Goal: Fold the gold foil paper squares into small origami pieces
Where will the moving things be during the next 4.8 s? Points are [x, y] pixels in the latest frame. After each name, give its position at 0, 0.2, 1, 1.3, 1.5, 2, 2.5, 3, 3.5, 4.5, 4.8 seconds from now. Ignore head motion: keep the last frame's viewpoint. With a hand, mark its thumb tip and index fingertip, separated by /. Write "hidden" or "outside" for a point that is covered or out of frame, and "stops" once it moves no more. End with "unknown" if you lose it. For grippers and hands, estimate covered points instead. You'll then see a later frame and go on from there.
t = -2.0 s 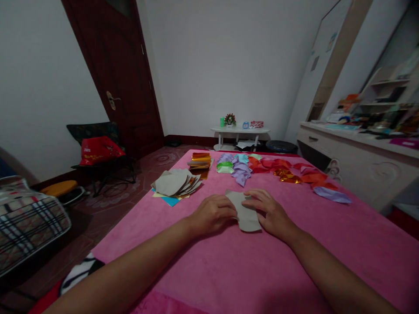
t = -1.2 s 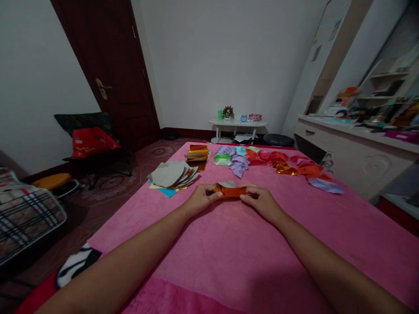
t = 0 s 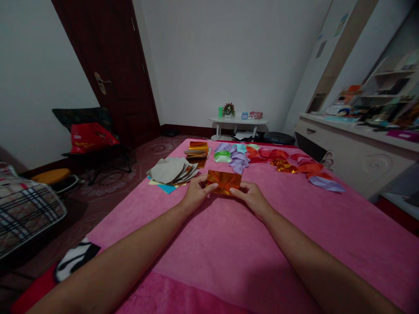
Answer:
gold foil paper square with grey backing: [224, 183] [224, 184] [228, 189] [227, 193] [227, 195] [224, 189] [227, 183] [225, 198] [227, 197] [233, 184] [234, 183]
left hand: [220, 184]/[220, 181] [222, 188]/[222, 182] [220, 186]/[222, 177] [226, 196]/[226, 190] [226, 195]/[228, 190] [218, 183]/[218, 180] [218, 178]/[221, 182] [225, 186]/[224, 195] [220, 183]/[214, 195] [216, 176]/[216, 180] [226, 191]/[222, 176]
right hand: [230, 190]/[226, 185] [229, 192]/[227, 184] [238, 182]/[241, 173] [229, 191]/[237, 170] [229, 191]/[235, 172] [236, 185]/[229, 177] [235, 183]/[231, 185] [226, 186]/[221, 184] [233, 186]/[232, 190] [242, 181]/[244, 189] [242, 181]/[243, 187]

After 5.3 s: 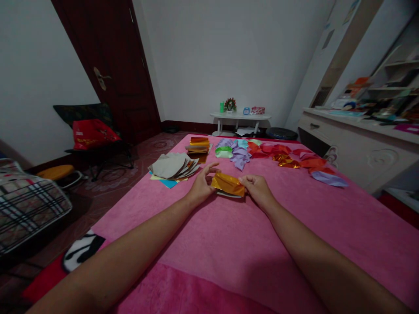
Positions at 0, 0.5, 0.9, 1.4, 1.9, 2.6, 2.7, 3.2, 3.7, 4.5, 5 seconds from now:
gold foil paper square with grey backing: [228, 186] [227, 181] [223, 175] [225, 177] [228, 172] [231, 170] [230, 170] [228, 170] [228, 171] [228, 173] [227, 181]
left hand: [223, 189]/[220, 165] [219, 177]/[216, 179] [215, 174]/[210, 170] [213, 176]/[215, 172] [224, 184]/[224, 179] [224, 182]/[221, 180] [224, 183]/[221, 180] [221, 177]/[218, 182] [221, 179]/[218, 177] stops
right hand: [238, 179]/[241, 186] [237, 178]/[239, 177] [242, 177]/[245, 169] [238, 182]/[232, 180] [238, 180]/[236, 177] [237, 179]/[245, 186] [237, 179]/[245, 186] [240, 177]/[242, 183] [241, 176]/[242, 179] [241, 177]/[242, 180] [239, 183]/[242, 183]

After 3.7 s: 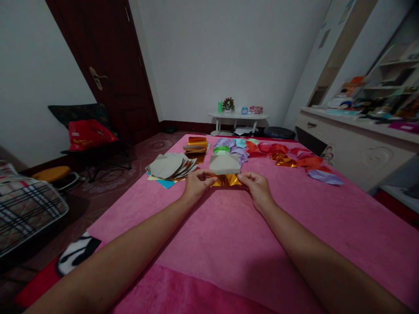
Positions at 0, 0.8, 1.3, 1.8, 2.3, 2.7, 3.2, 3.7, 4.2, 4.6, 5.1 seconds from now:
gold foil paper square with grey backing: [225, 171] [225, 173] [225, 180] [229, 191] [231, 189] [230, 189] [228, 190] [233, 193] [234, 198] [233, 194] [235, 192]
left hand: [219, 179]/[216, 177] [218, 178]/[215, 181] [217, 179]/[214, 180] [219, 192]/[221, 192] [227, 195]/[227, 195] [224, 202]/[228, 199] [228, 207]/[229, 203] [220, 199]/[226, 201] [226, 216]/[232, 208] [222, 209]/[231, 204] [228, 199]/[230, 197]
right hand: [239, 175]/[240, 178] [239, 177]/[240, 180] [237, 182]/[240, 182] [245, 194]/[241, 195] [243, 196]/[237, 200] [247, 208]/[236, 201] [248, 204]/[239, 201] [238, 202]/[238, 209] [233, 211]/[235, 219] [239, 204]/[239, 213] [244, 195]/[241, 197]

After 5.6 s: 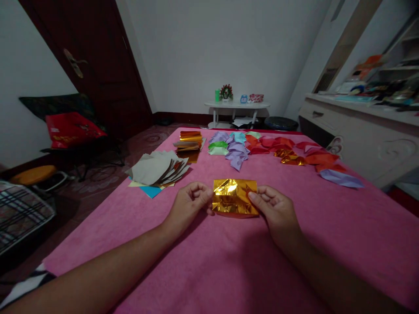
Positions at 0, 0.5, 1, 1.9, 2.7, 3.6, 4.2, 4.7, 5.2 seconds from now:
gold foil paper square with grey backing: [234, 198] [233, 196] [224, 195] [227, 202] [230, 197] [230, 200] stops
left hand: [215, 192]/[210, 198] [217, 190]/[214, 187] [219, 187]/[222, 177] [228, 194]/[228, 186] [225, 192]/[225, 182] [224, 191]/[223, 187] [224, 191]/[224, 190] [225, 194]/[227, 190] [228, 194]/[233, 196]
right hand: [249, 194]/[248, 193] [247, 192]/[253, 181] [238, 190]/[234, 185] [234, 196]/[233, 186] [239, 194]/[242, 180] [241, 190]/[243, 187] [241, 191]/[243, 190] [240, 192]/[242, 192] [238, 195]/[238, 192]

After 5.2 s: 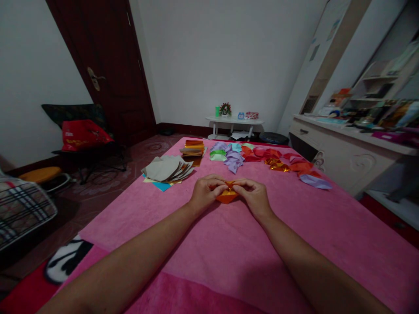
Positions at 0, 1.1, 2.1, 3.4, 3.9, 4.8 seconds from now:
gold foil paper square with grey backing: [228, 193] [229, 193] [231, 193] [230, 196] [233, 198] [231, 201]
left hand: [226, 186]/[230, 188] [229, 188]/[231, 191] [224, 185]/[225, 188] [228, 185]/[227, 188] [225, 189]/[220, 193] [218, 193]/[223, 193]
right hand: [234, 186]/[234, 185] [235, 186]/[237, 187] [240, 184]/[239, 186] [235, 185]/[236, 186] [236, 190]/[239, 191] [236, 196]/[236, 197]

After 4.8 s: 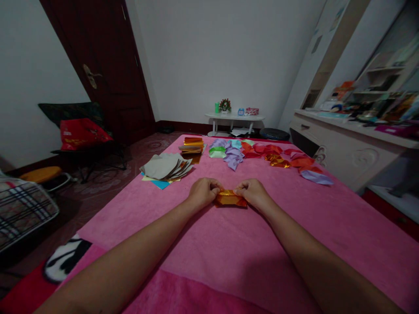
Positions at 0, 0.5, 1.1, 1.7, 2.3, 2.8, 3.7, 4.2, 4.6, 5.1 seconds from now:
gold foil paper square with grey backing: [230, 198] [230, 200] [229, 204] [227, 204] [226, 202] [229, 205] [226, 196] [226, 175] [220, 169] [219, 197]
left hand: [218, 190]/[222, 190] [221, 190]/[222, 188] [227, 191]/[226, 193] [224, 192]/[219, 195] [226, 195]/[220, 195] [226, 196]/[227, 200] [220, 184]/[211, 194] [213, 169]/[216, 185] [214, 171]/[215, 177] [221, 183]/[221, 188]
right hand: [236, 192]/[235, 193] [232, 194]/[236, 194] [231, 191]/[230, 194] [230, 191]/[236, 195] [231, 190]/[234, 195] [226, 196]/[229, 198] [236, 186]/[241, 195] [242, 175]/[238, 173] [231, 184]/[227, 178] [230, 183]/[230, 171]

